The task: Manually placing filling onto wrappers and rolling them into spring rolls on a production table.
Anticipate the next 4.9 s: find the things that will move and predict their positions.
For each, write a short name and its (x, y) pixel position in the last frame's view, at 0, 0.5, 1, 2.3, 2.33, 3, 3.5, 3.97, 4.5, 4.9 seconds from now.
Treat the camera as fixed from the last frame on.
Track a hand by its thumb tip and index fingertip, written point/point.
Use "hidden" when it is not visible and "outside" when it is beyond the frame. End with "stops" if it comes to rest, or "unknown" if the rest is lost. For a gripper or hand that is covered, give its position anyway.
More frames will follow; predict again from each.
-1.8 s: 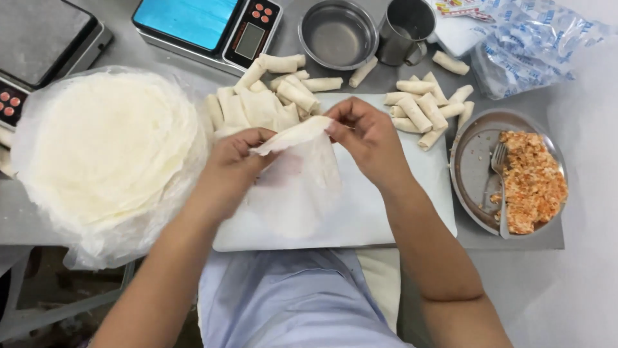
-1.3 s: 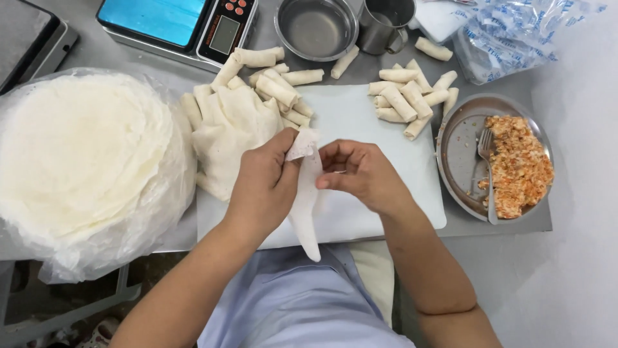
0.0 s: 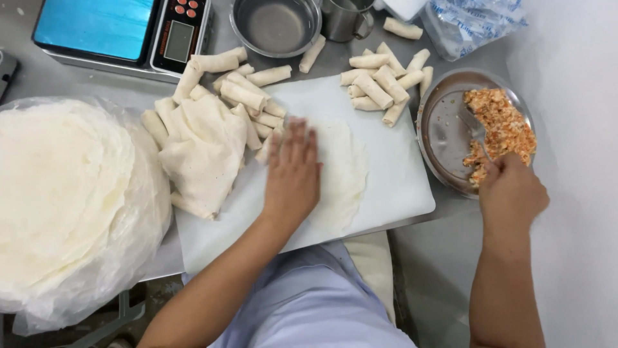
metal fork: (480, 140) (514, 184) (473, 190) (457, 141) stops
spring roll wrapper: (323, 179) (336, 155) (336, 155) (326, 151) (329, 149) (321, 158) (321, 169) (321, 168) (322, 168) (323, 162)
left hand: (319, 163)/(313, 129) (373, 211)/(373, 161) (332, 215)/(341, 187) (321, 180)/(331, 174) (317, 174)/(328, 166) (316, 197)/(325, 178) (321, 208)/(325, 177) (330, 216)/(324, 180) (324, 212)/(320, 170) (312, 182)/(315, 161)
right hand: (498, 167)/(499, 174) (548, 231)/(529, 201) (495, 206)/(486, 198) (338, 183)/(341, 171) (346, 174)/(351, 166) (328, 196)/(320, 186) (275, 68)/(283, 21) (331, 197)/(331, 133) (337, 212)/(335, 159) (331, 182)/(332, 168)

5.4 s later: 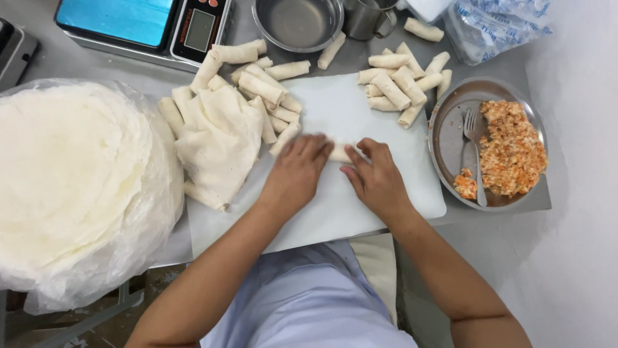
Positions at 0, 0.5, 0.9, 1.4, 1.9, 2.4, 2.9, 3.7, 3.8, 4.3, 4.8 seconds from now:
metal fork: (475, 147) (475, 147) (475, 147) (475, 147) (475, 147) (475, 147) (497, 178) (491, 201) (494, 205) (411, 182) (386, 183)
spring roll wrapper: (339, 153) (342, 136) (403, 95) (420, 74) stops
spring roll wrapper: (220, 143) (220, 143) (220, 123) (304, 218) (350, 175) (341, 174) stops
left hand: (317, 164)/(330, 147) (318, 144)/(328, 121) (241, 164)/(232, 153) (305, 197)/(306, 181) (300, 191)/(299, 182) (323, 224)/(320, 210) (367, 252)/(377, 203) (342, 230)/(352, 195) (338, 227)/(348, 192) (333, 230)/(341, 217) (328, 225)/(326, 223)
right hand: (344, 166)/(347, 148) (350, 148)/(351, 123) (367, 122)/(400, 74) (330, 210)/(318, 150) (381, 118)/(393, 97) (382, 208)/(383, 200) (518, 198)/(511, 192) (515, 219)/(507, 211) (521, 232)/(512, 226) (428, 204)/(426, 195) (414, 199)/(409, 203)

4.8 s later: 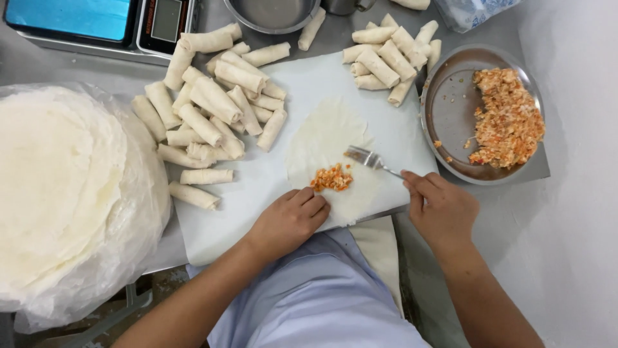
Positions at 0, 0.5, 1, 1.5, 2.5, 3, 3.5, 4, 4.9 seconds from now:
metal fork: (380, 165) (472, 145) stops
spring roll wrapper: (333, 159) (333, 135) (331, 138) (330, 148) (332, 147) (333, 147) (332, 144) (333, 128) (312, 158)
left hand: (324, 213)/(323, 211) (328, 168)/(344, 158) (320, 171)/(334, 157) (341, 210)/(340, 162) (338, 208)/(341, 166) (324, 199)/(323, 150) (314, 165)/(320, 144) (310, 136)/(314, 123) (309, 160)/(303, 123)
right hand: (411, 178)/(405, 183) (344, 177)/(353, 149) (337, 168)/(340, 165) (355, 148)/(340, 116) (337, 161)/(330, 98) (355, 174)/(365, 115) (342, 163)/(338, 151) (345, 134)/(344, 124) (309, 181)/(310, 160)

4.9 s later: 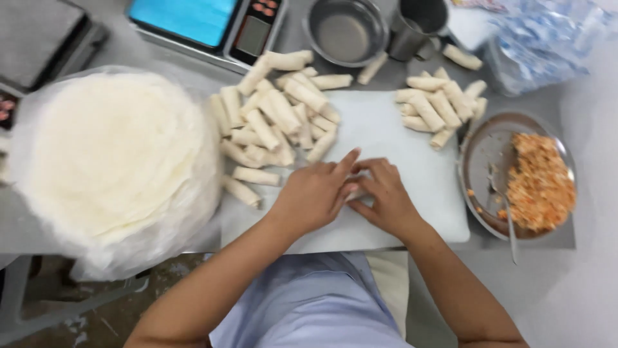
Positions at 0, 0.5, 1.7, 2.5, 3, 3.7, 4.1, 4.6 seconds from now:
metal fork: (504, 201) (504, 201) (504, 201) (521, 211) (536, 235) (401, 209) (517, 193) (517, 193)
spring roll wrapper: (351, 184) (219, 81) stops
spring roll wrapper: hidden (143, 159) (366, 142) (371, 204) (367, 195) (367, 195) (378, 174) (371, 186)
left hand: (354, 186)/(354, 152) (124, 153)/(125, 150) (326, 153)/(308, 115) (371, 196)/(377, 182) (385, 193)/(397, 168) (362, 239)/(357, 239) (374, 192)/(390, 177) (351, 208)/(368, 200)
right hand: (344, 204)/(349, 185) (185, 210)/(169, 158) (417, 164)/(419, 146) (534, 233)/(525, 223) (559, 270)/(540, 247) (430, 233)/(414, 225) (422, 203)/(420, 186) (402, 203)/(428, 225)

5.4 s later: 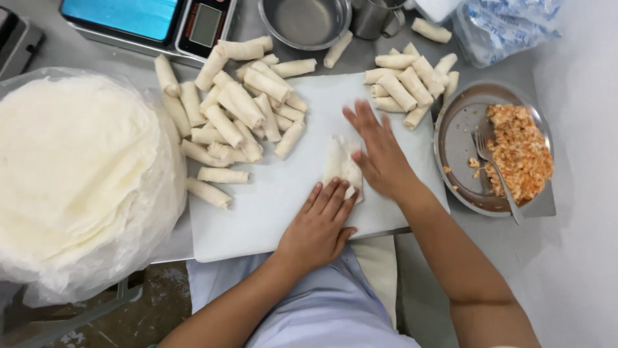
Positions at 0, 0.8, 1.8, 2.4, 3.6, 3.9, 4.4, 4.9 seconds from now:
spring roll wrapper: (345, 169) (343, 169) (346, 165) (348, 142) (404, 73) stops
spring roll wrapper: hidden hidden hidden hidden (123, 168) outside (338, 133) (356, 173)
left hand: (357, 229)/(357, 191) (359, 230)/(357, 189) (336, 174)/(344, 171) (322, 150)/(332, 132) (107, 166)/(119, 165) outside (297, 152)/(273, 125) (332, 177)/(355, 160)
right hand: (352, 158)/(345, 111) (349, 194)/(339, 135) (356, 176)/(354, 169) (354, 152)/(356, 131) (165, 199)/(127, 168) (137, 215)/(112, 174) (385, 143)/(381, 132) (493, 177)/(509, 178)

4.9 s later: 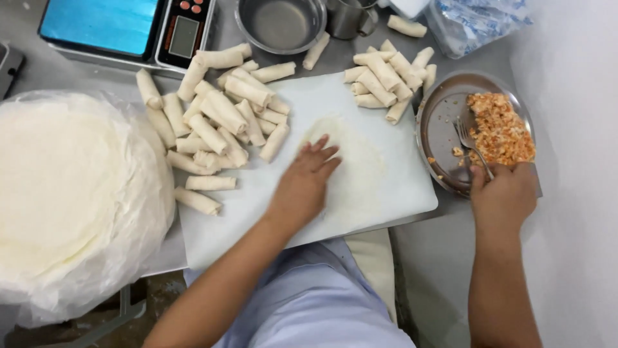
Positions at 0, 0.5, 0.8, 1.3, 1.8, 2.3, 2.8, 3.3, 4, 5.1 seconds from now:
metal fork: (475, 150) (502, 173) (489, 173) (439, 182) (451, 157) (460, 135) stops
spring roll wrapper: (340, 172) (341, 166) (341, 166) (341, 166) (346, 148) (341, 151) (324, 160) (327, 156) (328, 154) (330, 140)
left hand: (318, 177)/(339, 159) (362, 216)/(356, 157) (335, 207)/(339, 167) (320, 211)/(333, 189) (328, 144)/(330, 139) (327, 174)/(340, 162) (303, 186)/(309, 177) (335, 211)/(338, 175) (336, 211)/(339, 170) (307, 152)/(315, 134)
right hand: (476, 166)/(491, 166) (521, 206)/(510, 185) (502, 210)/(495, 187) (458, 202)/(452, 187) (453, 168)/(455, 161) (366, 164)/(381, 167) (336, 189)/(328, 178) (278, 71)/(284, 18) (327, 160)/(326, 107) (336, 146)/(335, 131)

